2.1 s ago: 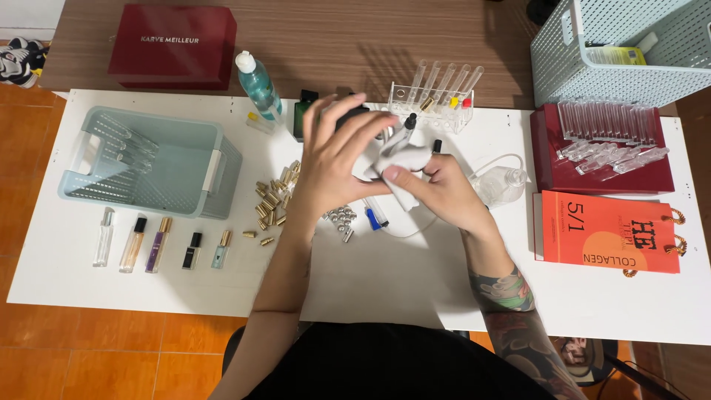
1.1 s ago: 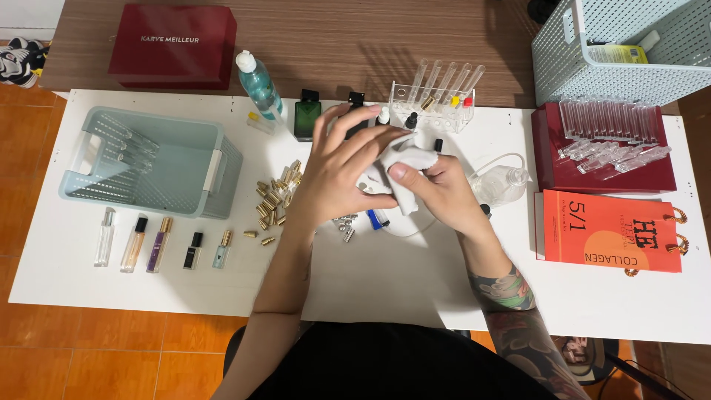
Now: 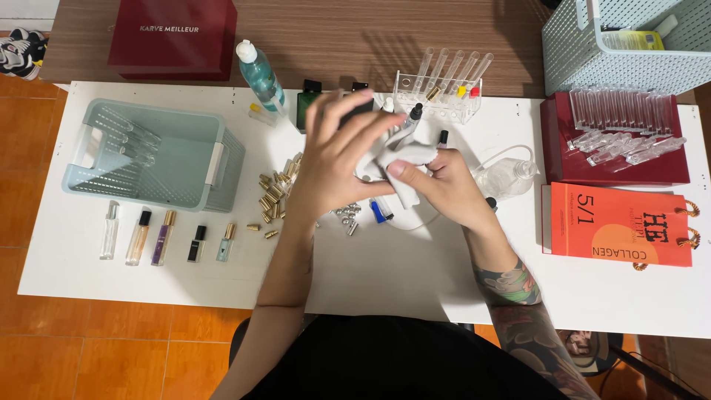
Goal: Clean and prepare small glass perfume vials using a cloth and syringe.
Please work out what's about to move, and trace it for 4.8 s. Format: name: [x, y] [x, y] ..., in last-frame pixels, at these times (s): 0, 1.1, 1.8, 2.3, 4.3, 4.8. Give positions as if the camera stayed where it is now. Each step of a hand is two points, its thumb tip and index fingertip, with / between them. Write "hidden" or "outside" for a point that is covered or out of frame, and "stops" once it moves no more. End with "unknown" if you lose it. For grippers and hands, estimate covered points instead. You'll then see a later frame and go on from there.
white cloth: [404, 162] [401, 157] [420, 132] [418, 134] hidden hidden
clear glass vial: [384, 150] [383, 149] [408, 166] [409, 165] hidden hidden
left hand: [404, 187]/[400, 120] [404, 175]/[390, 113] [412, 184]/[404, 123] [410, 186]/[407, 119] [518, 295]/[541, 278] [397, 250]/[400, 241]
right hand: [394, 174]/[387, 168] [392, 174]/[387, 170] [409, 148]/[397, 145] [406, 148]/[396, 146] [391, 153]/[392, 163] unknown

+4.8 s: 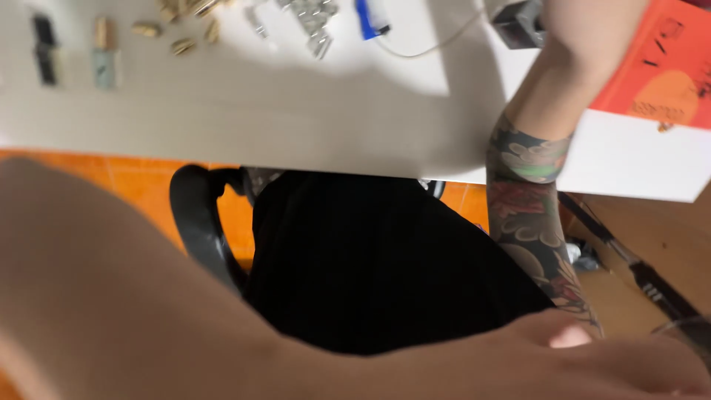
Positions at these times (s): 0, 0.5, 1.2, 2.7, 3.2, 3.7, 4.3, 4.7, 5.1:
white cloth: hidden [484, 31] [425, 43] [420, 80] [479, 87] [638, 94] [692, 100] stops
clear glass vial: hidden hidden [387, 64] outside hidden hidden hidden hidden hidden
plastic syringe: [378, 13] [378, 13] [378, 13] [378, 13] [378, 13] [378, 13] [378, 13] [378, 13] [442, 4]
clear tubing with blue connector: [366, 20] [366, 20] [366, 20] [366, 20] [366, 20] [366, 20] [366, 20] [387, 106] [409, 124]

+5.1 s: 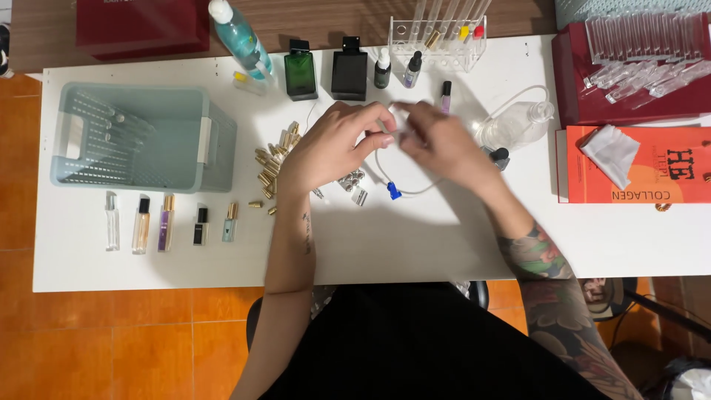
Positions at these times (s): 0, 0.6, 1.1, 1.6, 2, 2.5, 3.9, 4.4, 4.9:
plastic syringe: [400, 124] [497, 99] [490, 95] [473, 111] [466, 116] [461, 115] [595, 64] [532, 73] [471, 95]
clear tubing with blue connector: [393, 190] [390, 138] [396, 140] [396, 137] [398, 131] [404, 129] [432, 103] [460, 111] [389, 113]
left hand: [389, 139]/[389, 126] [409, 99]/[413, 90] [419, 95]/[420, 86] [423, 99]/[426, 89] [408, 95]/[420, 94] [399, 99]/[417, 95] [437, 108]/[451, 100] [446, 120]/[457, 94] [451, 108]/[473, 86]
right hand: [401, 147]/[396, 109] [495, 104]/[512, 82] [490, 102]/[489, 80] [462, 112]/[467, 86] [456, 118]/[457, 94] [451, 118]/[455, 99] [587, 57]/[591, 51] [536, 76]/[545, 56] [473, 106]/[490, 64]

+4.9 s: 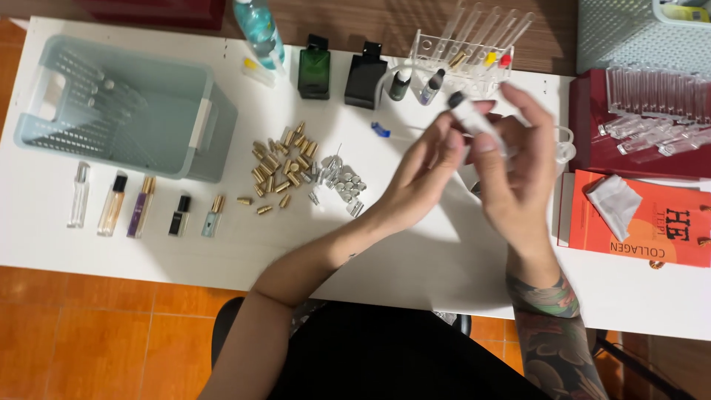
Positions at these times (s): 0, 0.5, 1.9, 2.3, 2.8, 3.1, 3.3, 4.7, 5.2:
plastic syringe: [475, 124] [616, 84] [633, 92] [457, 136] [404, 131] [391, 144] [388, 148] [417, 105] [441, 96]
clear tubing with blue connector: [381, 131] [410, 96] [439, 83] [367, 135] [342, 123] [348, 122] [345, 116] [337, 92] [358, 96]
left hand: [453, 137]/[480, 115] [391, 88]/[399, 67] [421, 116]/[406, 81] [423, 137]/[457, 108] [376, 105]/[416, 116] [360, 99]/[391, 120] [354, 95]/[385, 117] [356, 78]/[397, 72] [378, 86]/[414, 76]
right hand: [479, 138]/[504, 92] [617, 110]/[625, 83] [648, 114]/[663, 89] [466, 149]/[490, 111] [418, 163]/[417, 170] [402, 176]/[407, 186] [401, 187]/[407, 195] [480, 137]/[489, 159] [520, 97]/[522, 131]

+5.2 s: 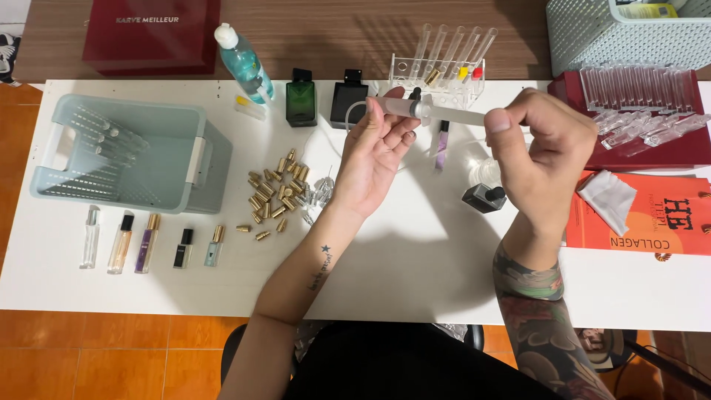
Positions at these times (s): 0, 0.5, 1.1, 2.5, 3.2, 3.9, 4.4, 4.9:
plastic syringe: [424, 111] [443, 97] [531, 79] [552, 112] [546, 116] [549, 130] [556, 132] [594, 139]
clear tubing with blue connector: [350, 117] [357, 122] [413, 196] [397, 164] [399, 164] [407, 176] [411, 178] [398, 195]
left hand: [368, 107]/[401, 96] [372, 106]/[401, 89] [402, 117]/[415, 100] [438, 149]/[442, 145] [440, 150]/[441, 147] [447, 167]/[452, 175] [448, 172]/[454, 186] [405, 136]/[414, 147]
right hand: [491, 106]/[500, 136] [443, 103]/[457, 81] [579, 61]/[542, 66] [670, 105]/[560, 140] [658, 101]/[561, 139] [667, 106]/[562, 155] [671, 107]/[568, 158] outside/[579, 164]

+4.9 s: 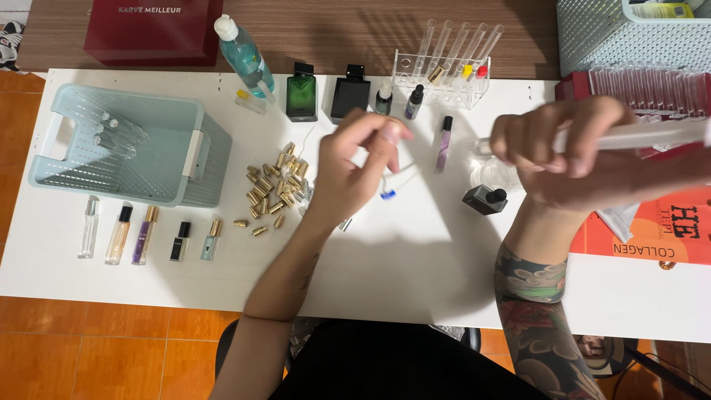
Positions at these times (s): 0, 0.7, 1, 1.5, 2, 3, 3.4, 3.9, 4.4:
plastic syringe: [594, 139] [406, 171] [415, 159] [419, 165] [405, 159] [419, 139] [430, 135] [656, 126] [658, 106]
clear tubing with blue connector: [388, 193] [367, 174] [369, 155] [365, 144] [364, 140] [376, 137] [395, 147] [422, 193] [389, 182]
left hand: [395, 133]/[406, 144] [177, 80]/[211, 69] [330, 120]/[329, 91] [362, 136]/[357, 110] [352, 118]/[347, 114] [368, 133]/[369, 130] [378, 138]/[382, 131] [419, 168]/[429, 146] [399, 165]/[398, 113]
right hand: outside/[577, 165] [396, 186]/[391, 171] [399, 171]/[396, 157] [405, 176]/[396, 163] [373, 170]/[369, 136] [377, 148]/[386, 151] [402, 150]/[410, 143] [685, 120]/[650, 124] outside/[677, 152]

